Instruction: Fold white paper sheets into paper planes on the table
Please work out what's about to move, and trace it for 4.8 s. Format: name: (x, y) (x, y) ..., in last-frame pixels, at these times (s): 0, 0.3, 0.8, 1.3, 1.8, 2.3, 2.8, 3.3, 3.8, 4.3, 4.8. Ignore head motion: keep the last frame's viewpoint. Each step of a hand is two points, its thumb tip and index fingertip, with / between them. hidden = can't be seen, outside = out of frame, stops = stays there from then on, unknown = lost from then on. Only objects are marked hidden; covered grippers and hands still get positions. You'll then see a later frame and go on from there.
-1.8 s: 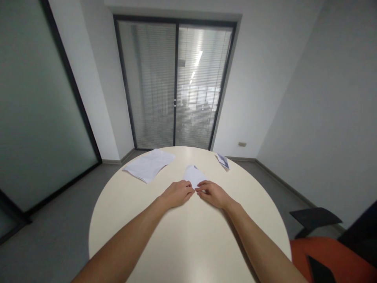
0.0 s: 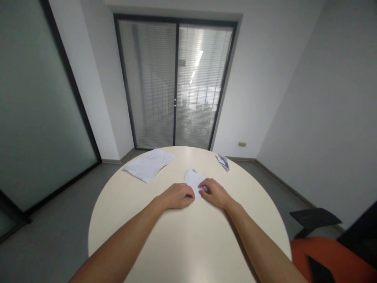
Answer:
left hand: (192, 199)/(195, 201) (195, 202)/(198, 204) (194, 197)/(200, 199) (177, 180)/(175, 169) (179, 184)/(179, 180) (177, 184)/(181, 179) (185, 190)/(185, 181) (185, 186)/(184, 186) (185, 184)/(183, 185) (184, 186)/(184, 183) (178, 183)/(181, 181)
right hand: (202, 191)/(199, 188) (202, 189)/(198, 187) (202, 192)/(198, 189) (204, 192)/(200, 193) (207, 189)/(202, 189) (203, 191)/(201, 187) (203, 191)/(202, 184) (203, 191)/(202, 182) (207, 187)/(203, 184) (208, 186)/(207, 187) (210, 186)/(210, 186)

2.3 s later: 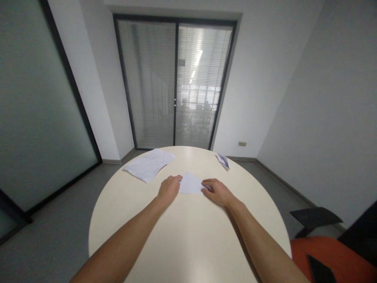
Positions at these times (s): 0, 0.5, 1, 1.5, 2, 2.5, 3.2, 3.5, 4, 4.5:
left hand: (177, 183)/(181, 179) (186, 189)/(185, 180) (185, 186)/(184, 185) (185, 184)/(184, 185) (184, 186)/(184, 183) (178, 182)/(181, 181) stops
right hand: (204, 190)/(201, 186) (203, 190)/(202, 184) (203, 190)/(203, 182) (207, 186)/(204, 183) (208, 185)/(207, 186) (210, 185)/(210, 186) (210, 184)/(211, 186) (211, 185)/(209, 179) (210, 185)/(208, 179) (209, 184)/(208, 183)

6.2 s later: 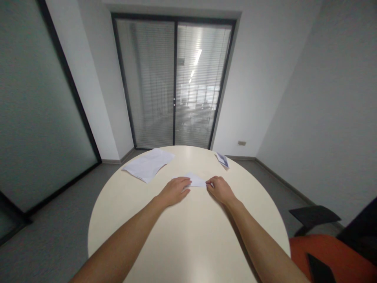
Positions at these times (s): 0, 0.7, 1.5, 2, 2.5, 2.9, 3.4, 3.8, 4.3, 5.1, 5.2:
left hand: (188, 190)/(192, 183) (194, 197)/(195, 185) (194, 197)/(194, 185) (193, 196)/(193, 184) (194, 197)/(195, 185) (193, 193)/(193, 185) (189, 190)/(191, 184) (185, 186)/(188, 185) stops
right hand: (209, 185)/(207, 184) (194, 195)/(192, 181) (195, 193)/(194, 181) (197, 192)/(198, 180) (196, 192)/(194, 182) (198, 189)/(200, 179) (201, 187)/(203, 179) (202, 188)/(204, 179) (204, 186)/(209, 179) (195, 192)/(192, 183) (196, 191)/(192, 183)

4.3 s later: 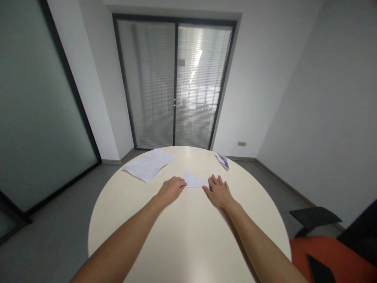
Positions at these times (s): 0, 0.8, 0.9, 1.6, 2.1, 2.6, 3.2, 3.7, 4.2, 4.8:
left hand: (184, 186)/(187, 185) (184, 186)/(187, 185) (184, 186)/(187, 185) (184, 186)/(187, 185) (184, 186)/(187, 186) (187, 190)/(188, 186) (188, 186)/(188, 186) (186, 184)/(189, 182) (182, 179)/(187, 176) (181, 175)/(185, 173)
right hand: (204, 187)/(209, 179) (195, 192)/(191, 183) (195, 192)/(192, 183) (200, 190)/(196, 184) (201, 189)/(196, 186) (200, 190)/(195, 187) (200, 189)/(195, 186) (200, 184)/(196, 182) (201, 181)/(198, 174) (200, 182)/(197, 173)

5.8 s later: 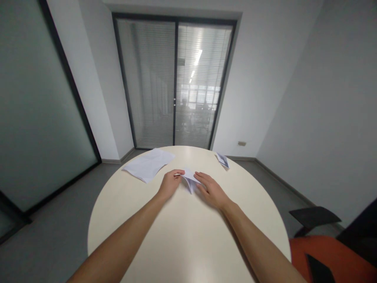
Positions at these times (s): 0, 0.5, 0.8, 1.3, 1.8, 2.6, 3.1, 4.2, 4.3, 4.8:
folded white paper: (190, 180) (193, 178) (192, 178) (192, 180) (191, 183) (195, 189) (195, 189) (197, 192) stops
left hand: (182, 177)/(185, 173) (184, 174)/(185, 173) (182, 178)/(186, 175) (185, 185)/(190, 184) (189, 191)/(191, 190) (196, 204)/(195, 189) (194, 201)/(201, 195) (197, 205)/(200, 201) (197, 205)/(200, 202) (197, 202)/(200, 201)
right hand: (198, 185)/(193, 176) (200, 184)/(197, 173) (201, 181)/(198, 178) (196, 186)/(196, 187) (192, 197)/(192, 197) (200, 188)/(194, 187) (202, 189)/(196, 187) (202, 189)/(195, 181) (202, 189)/(194, 182) (205, 191)/(202, 190)

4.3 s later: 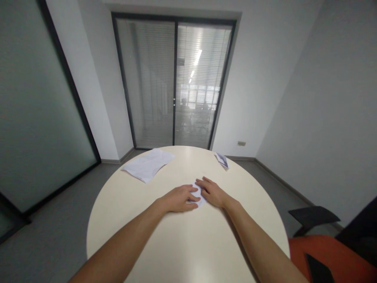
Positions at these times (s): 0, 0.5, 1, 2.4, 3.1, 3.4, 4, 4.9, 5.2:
left hand: (197, 206)/(201, 203) (197, 204)/(200, 203) (194, 201)/(198, 190) (192, 201)/(193, 186) (191, 199)/(192, 194) (192, 202)/(193, 193) (192, 202)/(193, 193) (191, 202)/(193, 193) (188, 195)/(193, 193)
right hand: (202, 190)/(194, 183) (205, 192)/(202, 191) (204, 191)/(198, 184) (203, 192)/(200, 191) (204, 193)/(203, 192) (205, 192)/(204, 190) (206, 189)/(204, 191) (207, 189)/(207, 192) (208, 191)/(209, 192)

